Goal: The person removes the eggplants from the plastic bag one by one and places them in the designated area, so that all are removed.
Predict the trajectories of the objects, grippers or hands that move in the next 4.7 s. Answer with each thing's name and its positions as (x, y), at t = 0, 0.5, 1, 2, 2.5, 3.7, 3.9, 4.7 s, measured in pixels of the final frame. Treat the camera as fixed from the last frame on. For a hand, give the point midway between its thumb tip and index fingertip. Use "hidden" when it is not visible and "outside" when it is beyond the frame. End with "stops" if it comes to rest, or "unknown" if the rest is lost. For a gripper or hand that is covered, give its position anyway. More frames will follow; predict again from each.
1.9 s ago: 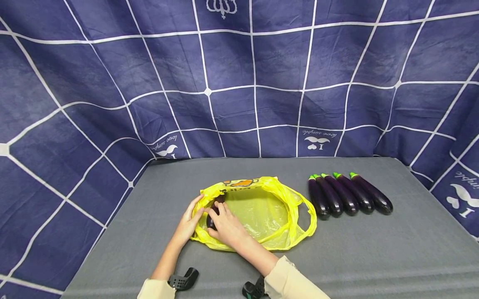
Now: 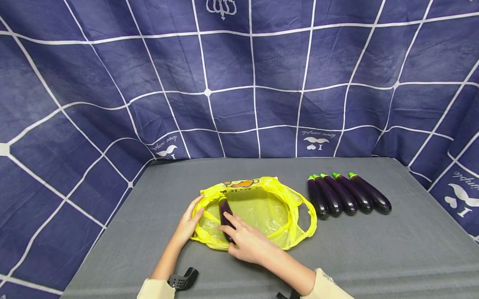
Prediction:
purple eggplant with green stem: (226, 218) (235, 220) (243, 219) (262, 227) (274, 212) (309, 187) (314, 186) (337, 180)
right hand: (221, 239) (232, 243) (241, 243) (261, 253) (274, 236) (312, 203) (318, 200) (341, 193)

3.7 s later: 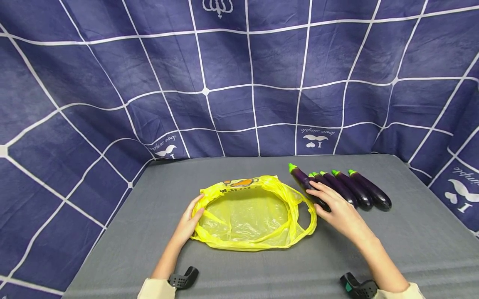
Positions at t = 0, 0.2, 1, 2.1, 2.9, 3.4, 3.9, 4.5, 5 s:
purple eggplant with green stem: (308, 185) (313, 184) (336, 178) (363, 181) (382, 181) (385, 185) stops
right hand: (311, 200) (318, 198) (340, 191) (370, 191) (392, 190) (394, 193) (393, 197) (396, 195) (384, 183)

